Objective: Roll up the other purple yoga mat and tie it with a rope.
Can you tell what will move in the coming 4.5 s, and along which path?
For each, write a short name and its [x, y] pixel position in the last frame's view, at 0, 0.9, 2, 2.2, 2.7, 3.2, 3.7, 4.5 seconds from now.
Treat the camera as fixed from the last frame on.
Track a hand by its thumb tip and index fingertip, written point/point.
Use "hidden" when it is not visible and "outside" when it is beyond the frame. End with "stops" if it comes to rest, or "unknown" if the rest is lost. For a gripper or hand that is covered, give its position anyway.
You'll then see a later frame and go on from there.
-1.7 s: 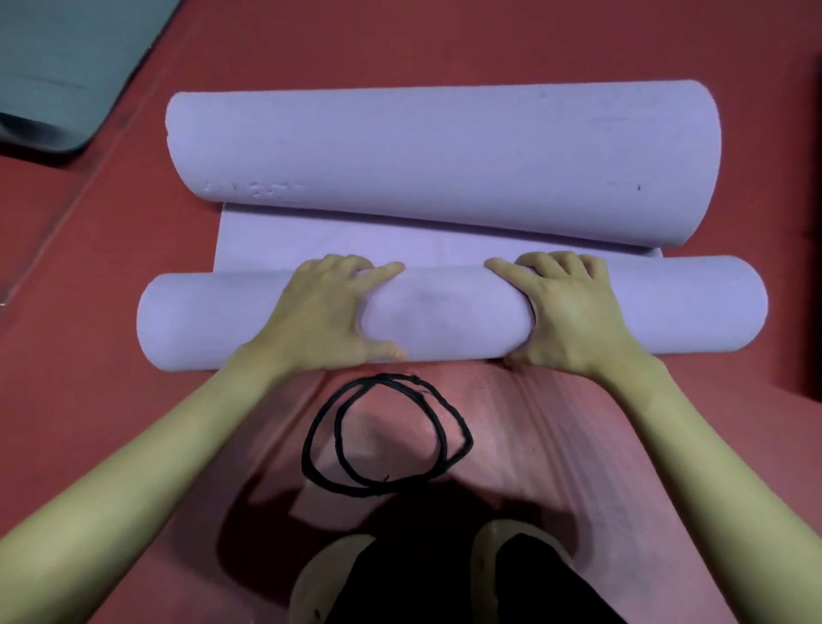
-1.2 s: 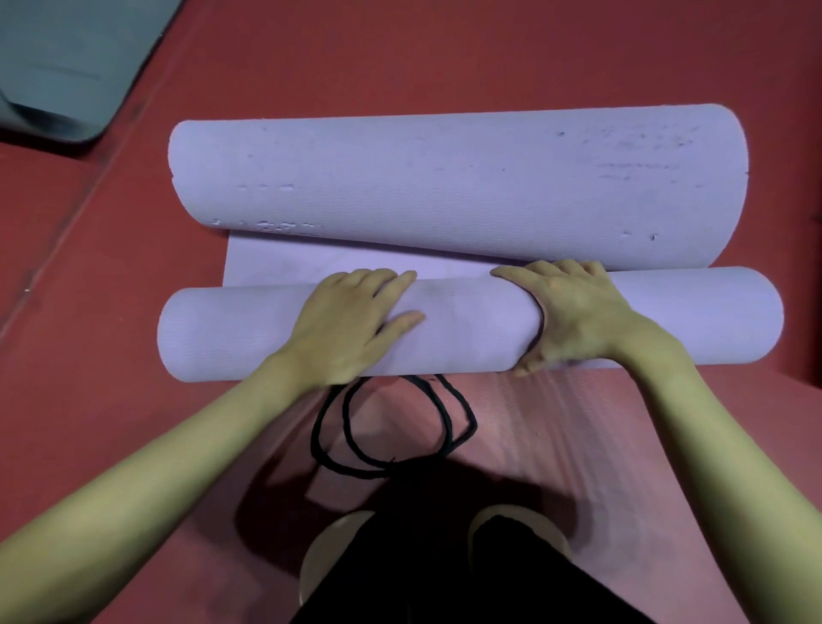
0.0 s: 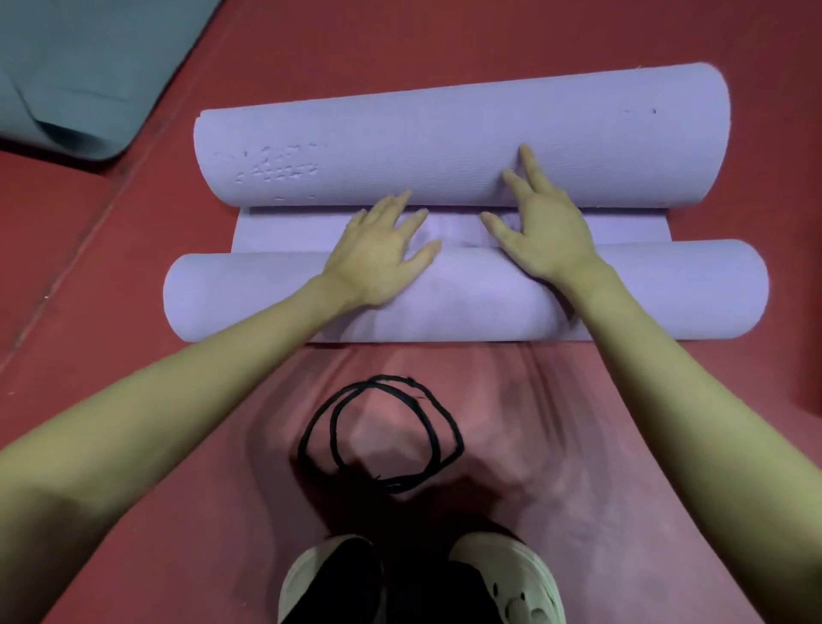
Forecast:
purple yoga mat: [462, 257] [452, 251] [451, 292] [450, 281] [453, 253] [449, 252] [469, 314] [474, 262]
left hand: [435, 245]/[420, 212] [423, 236]/[415, 207] [417, 257]/[397, 205] [410, 256]/[388, 222] [407, 225]/[389, 187] [402, 218]/[383, 184] [421, 292]/[411, 249] [422, 224]/[411, 179]
right hand: [486, 219]/[509, 175] [466, 335]/[472, 248] [458, 284]/[482, 240] [456, 256]/[480, 207] [456, 227]/[472, 178] [464, 341]/[455, 237] [482, 402]/[472, 309] [490, 228]/[510, 186]

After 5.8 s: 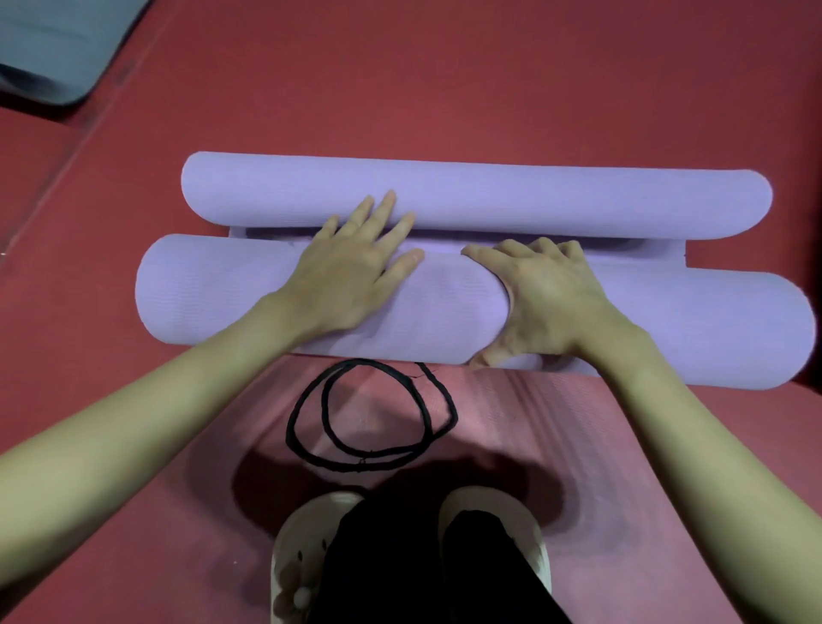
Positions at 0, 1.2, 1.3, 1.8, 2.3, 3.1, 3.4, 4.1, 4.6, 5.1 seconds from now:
purple yoga mat: [465, 286] [465, 232] [467, 230] [465, 234] [464, 289] [468, 249] [470, 240] [471, 221] [466, 277] [466, 255]
left hand: [417, 255]/[408, 209] [421, 187]/[405, 147] [423, 182]/[402, 141] [422, 185]/[401, 142] [410, 242]/[402, 195] [407, 193]/[404, 160] [404, 192]/[398, 159] [403, 194]/[390, 158] [396, 236]/[387, 204] [378, 223]/[381, 191]
right hand: [474, 370]/[463, 254] [475, 202]/[506, 149] [476, 198]/[499, 155] [471, 311]/[485, 207] [466, 365]/[472, 243] [476, 244]/[510, 160] [475, 208]/[512, 154] [481, 284]/[501, 172] [470, 337]/[487, 234] [455, 325]/[471, 195]

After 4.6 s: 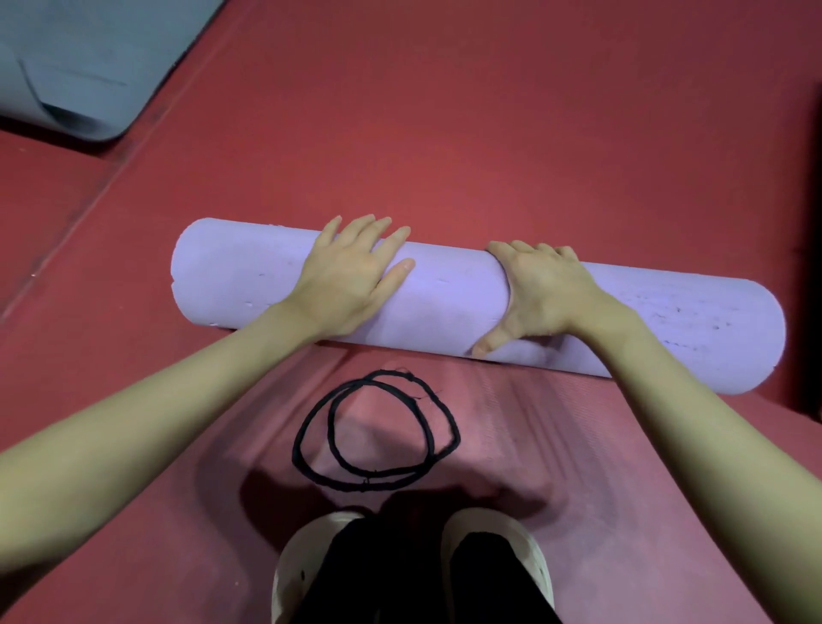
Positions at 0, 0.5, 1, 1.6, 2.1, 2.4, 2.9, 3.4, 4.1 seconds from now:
purple yoga mat: [469, 302] [471, 282] [477, 281] [479, 281] [462, 241] [494, 78] outside hidden outside
black rope loop: [363, 435] [363, 435] [363, 434] [304, 397] [249, 326] [214, 84] hidden hidden hidden
left hand: [404, 264]/[395, 235] [388, 252]/[391, 223] [366, 384]/[357, 372] [273, 359]/[270, 360] [229, 273]/[225, 275] outside unknown
right hand: [473, 359]/[489, 263] [458, 348]/[473, 227] [458, 345]/[472, 227] [459, 339]/[459, 214] [392, 299]/[393, 168] [422, 133]/outside outside unknown

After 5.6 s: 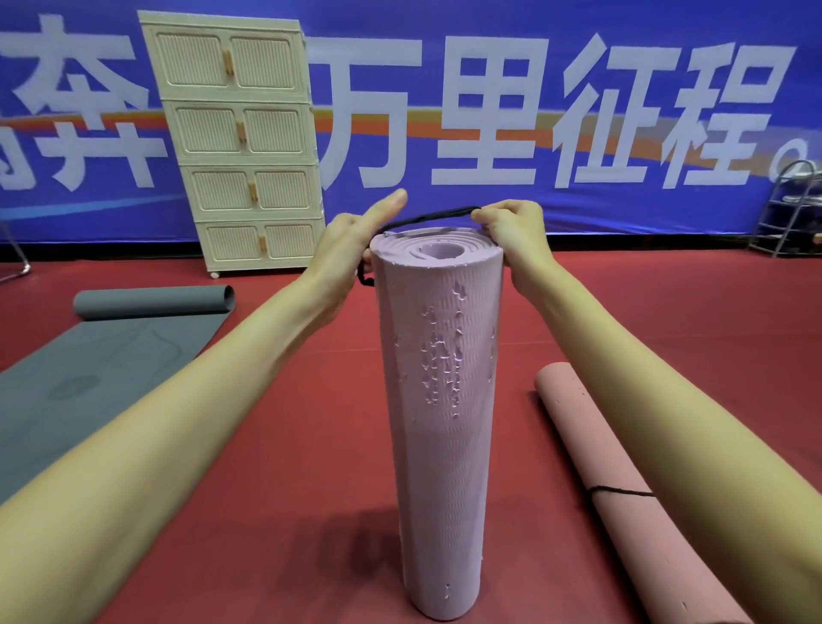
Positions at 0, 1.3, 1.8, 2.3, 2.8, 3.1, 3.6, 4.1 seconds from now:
purple yoga mat: [441, 431] [436, 424] [437, 415] [437, 415] [437, 415] [437, 415] [437, 415] [422, 424]
black rope loop: [417, 225] [433, 264] [429, 329] [429, 329] [435, 382] [443, 422] [445, 438] [427, 448]
left hand: [413, 193]/[388, 236] [400, 274]/[379, 273] [393, 305]/[383, 304] [361, 303]/[370, 305] [371, 384]/[377, 393] [381, 421]/[388, 432] [388, 427]/[394, 435] [337, 251]/[367, 276]
right hand: [474, 221]/[478, 225] [487, 275]/[478, 262] [482, 324]/[475, 314] [482, 297]/[493, 306] [486, 366]/[498, 370] [489, 410]/[499, 417] [484, 423]/[492, 427] [436, 392]/[448, 295]

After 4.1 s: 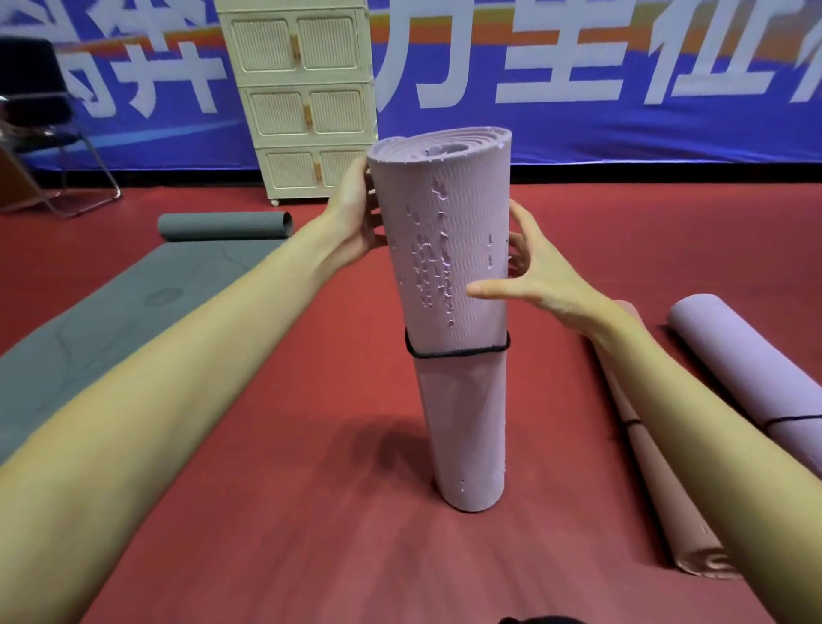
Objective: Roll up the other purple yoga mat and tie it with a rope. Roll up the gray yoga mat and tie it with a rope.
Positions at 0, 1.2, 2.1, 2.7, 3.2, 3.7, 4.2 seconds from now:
purple yoga mat: [453, 328] [459, 390] [451, 413] stops
black rope loop: [457, 350] [468, 364] [462, 390] [462, 390] [462, 390] [462, 390] hidden
gray yoga mat: [154, 301] [154, 301] [154, 301] [76, 364] [40, 364] [57, 371] [107, 397]
left hand: [379, 152]/[407, 179] [396, 434]/[419, 402] [223, 480]/[231, 477] [50, 457]/[46, 436] outside [32, 467]/[47, 454] [134, 473]/[135, 470]
right hand: [468, 295]/[491, 204] [490, 424]/[462, 397] [301, 461]/[304, 442] [150, 480]/[152, 461] [43, 456]/[58, 429] [124, 455]/[135, 455] [151, 476]/[163, 453]

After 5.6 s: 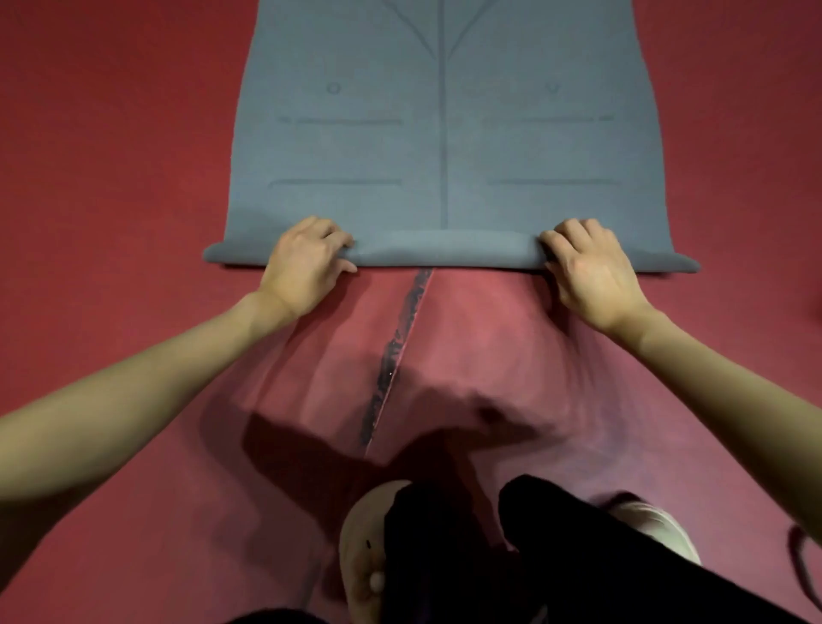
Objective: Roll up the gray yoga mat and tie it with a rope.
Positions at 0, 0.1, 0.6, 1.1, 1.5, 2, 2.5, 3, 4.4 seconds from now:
gray yoga mat: [444, 129] [445, 149] [445, 172] [451, 173] [453, 163] [456, 154] [456, 157] [452, 144] [452, 116]
left hand: [347, 269]/[339, 249] [348, 271]/[342, 254] [355, 285]/[345, 271] [361, 260]/[347, 250] [362, 253]/[343, 235] [358, 249]/[349, 256] [368, 255]/[349, 247] [365, 250]/[349, 243] [361, 218]/[348, 204]
right hand: [556, 261]/[552, 241] [557, 275]/[552, 262] [554, 293]/[546, 283] [543, 266]/[537, 252] [543, 262]/[548, 262] [534, 252]/[543, 253] [525, 269]/[537, 240] [532, 236]/[541, 228] [513, 210]/[537, 199]

